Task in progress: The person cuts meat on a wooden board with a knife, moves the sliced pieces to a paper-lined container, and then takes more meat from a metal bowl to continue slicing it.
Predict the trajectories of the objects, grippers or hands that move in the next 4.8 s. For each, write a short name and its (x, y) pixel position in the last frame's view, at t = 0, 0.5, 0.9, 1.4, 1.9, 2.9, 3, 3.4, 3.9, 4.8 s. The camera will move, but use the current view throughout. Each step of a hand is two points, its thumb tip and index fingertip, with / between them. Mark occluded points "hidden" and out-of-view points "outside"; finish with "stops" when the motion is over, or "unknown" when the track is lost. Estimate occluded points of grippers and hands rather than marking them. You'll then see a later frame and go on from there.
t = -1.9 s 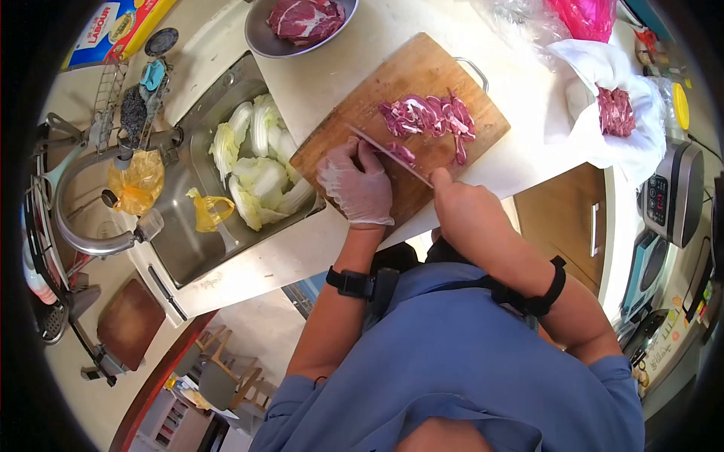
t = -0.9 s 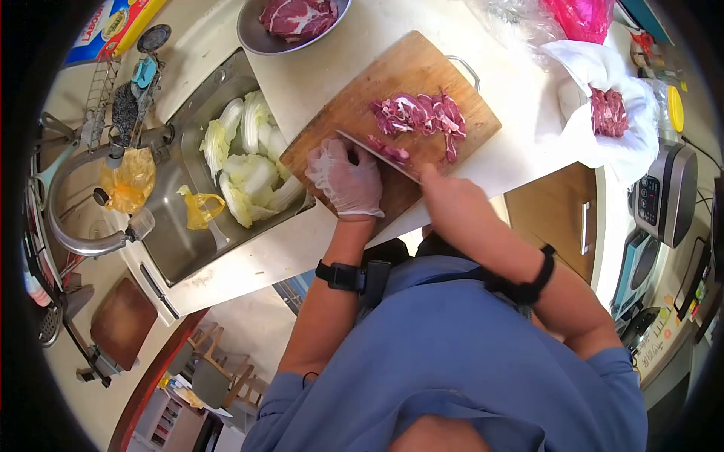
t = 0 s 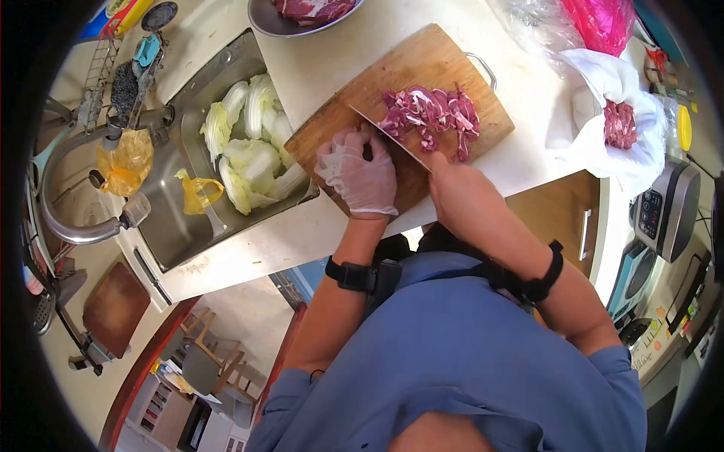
steel cleaver with wooden handle: (394, 140) (416, 133) (429, 150) (422, 146) (401, 144) (409, 149) (410, 147) (384, 144) (375, 141) (392, 155)
left hand: (373, 135)/(369, 138) (352, 139)/(347, 136) (362, 144)/(358, 138) (380, 126)/(372, 119) (376, 133)/(369, 126) (369, 136)/(363, 133) (366, 138)/(362, 134) (370, 140)/(360, 134) (381, 139)/(371, 137) (366, 141)/(360, 141)
right hand: (440, 183)/(442, 175) (449, 174)/(457, 168) (460, 197)/(467, 193) (452, 189)/(461, 190) (438, 195)/(445, 183) (429, 191)/(437, 192) (431, 191)/(440, 192) (426, 195)/(431, 183) (419, 185)/(422, 173) (437, 206)/(441, 191)

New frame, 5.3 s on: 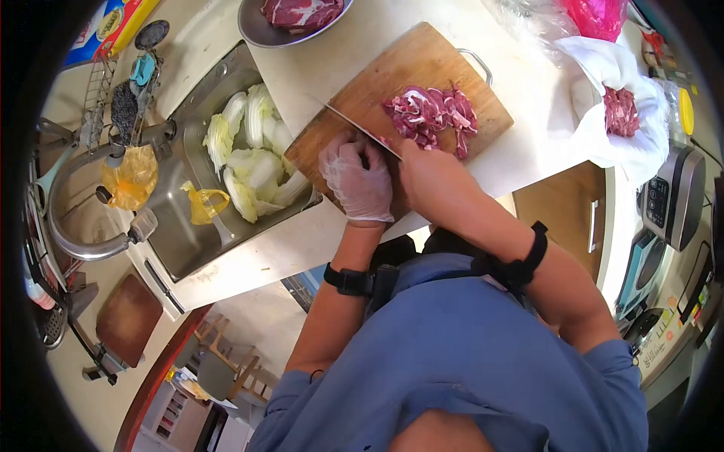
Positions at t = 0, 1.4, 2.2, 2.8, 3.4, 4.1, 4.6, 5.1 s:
steel cleaver with wooden handle: (370, 136) (465, 117) (434, 113) (662, 163) (665, 147) (532, 136) (468, 141) (472, 136)
pile of sliced raw meat: (430, 114) (415, 118) (398, 116) (623, 104) (615, 109) stops
large chunk of raw meat: (302, 10) (302, 10) (302, 10) (302, 10) (302, 10) (302, 10) (309, 5) (355, 109)
left hand: (368, 143)/(361, 144) (395, 137)/(393, 127) (428, 118)/(383, 97) (652, 128)/(656, 103) (615, 72)/(609, 80) (289, 12)/(257, 17) outside/(286, 4) (368, 102)/(349, 58)
right hand: (412, 172)/(415, 161) (484, 158)/(491, 164) (452, 160)/(453, 168) (650, 182)/(639, 184) (665, 194)/(672, 189) (568, 175)/(574, 176) (505, 176)/(511, 177) (500, 172)/(507, 173)

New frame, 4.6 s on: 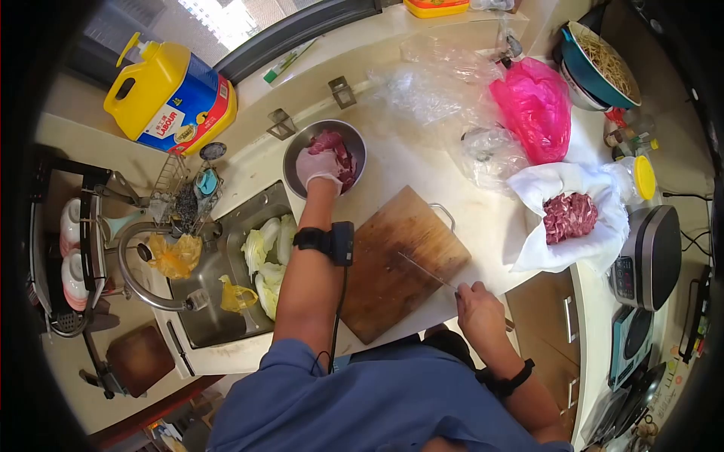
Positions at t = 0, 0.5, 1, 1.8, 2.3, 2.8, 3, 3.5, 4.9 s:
steel cleaver with wooden handle: (432, 275) (437, 270) (432, 270) (417, 273) (410, 253) (392, 259) (392, 264) (396, 271) (398, 273)
large chunk of raw meat: (329, 158) (354, 257) (367, 266) (372, 278) (375, 274) (370, 274) stops
left hand: (329, 149)/(313, 153) (361, 254)/(352, 220) (373, 264)/(356, 262) (370, 270)/(362, 260) (383, 275)/(383, 265) (391, 278)/(391, 263) (389, 278)/(389, 264) (389, 281)/(388, 266) (389, 278)/(391, 260)
right hand: (459, 297)/(464, 297) (457, 294)/(465, 294) (452, 296)/(459, 297) (441, 306)/(447, 302) (430, 291)/(434, 286) (419, 297)/(422, 292) (419, 305)/(423, 300) (423, 311)/(425, 307) (424, 310)/(428, 308)

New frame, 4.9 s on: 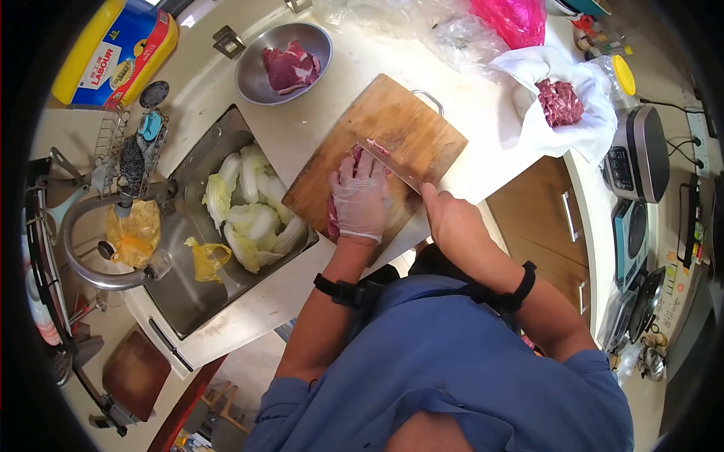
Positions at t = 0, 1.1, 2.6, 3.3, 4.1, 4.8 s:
steel cleaver with wooden handle: (393, 167) (406, 149) (371, 149) (382, 165) (378, 163) (405, 143)
right hand: (433, 206)/(436, 202) (441, 186)/(444, 180) (404, 180)/(406, 175) (422, 199)/(424, 196) (417, 192)/(419, 188) (433, 178)/(440, 174)

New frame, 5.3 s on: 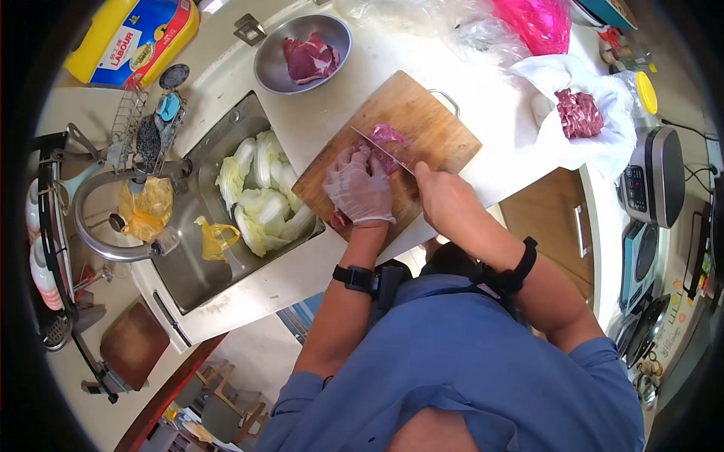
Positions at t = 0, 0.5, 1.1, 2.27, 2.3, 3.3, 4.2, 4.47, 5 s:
steel cleaver with wooden handle: (387, 154) (396, 150) (365, 148) (394, 175) (396, 177) (408, 138) (358, 143) (402, 145) (392, 170)
right hand: (424, 185)/(429, 182) (427, 179)/(430, 174) (405, 191)/(407, 183) (432, 215)/(434, 209) (434, 217)/(436, 212) (440, 178)/(445, 173) (395, 182)/(397, 173) (432, 183)/(437, 178) (434, 213)/(431, 201)

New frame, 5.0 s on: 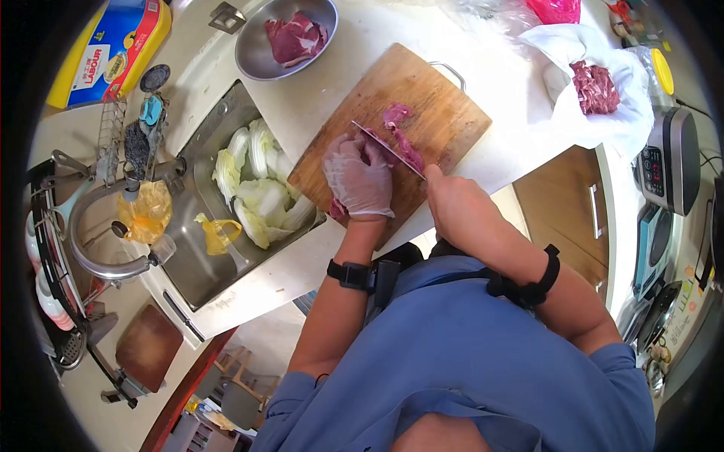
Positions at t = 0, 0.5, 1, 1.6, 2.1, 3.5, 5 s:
steel cleaver with wooden handle: (393, 154) (388, 146) (408, 129) (362, 126) (394, 147) (348, 122) (386, 153)
right hand: (441, 199)/(438, 186) (421, 191)/(427, 184) (440, 167)/(449, 161) (401, 168)/(403, 158) (437, 191)/(438, 182) (388, 165)/(389, 159) (431, 202)/(429, 191)

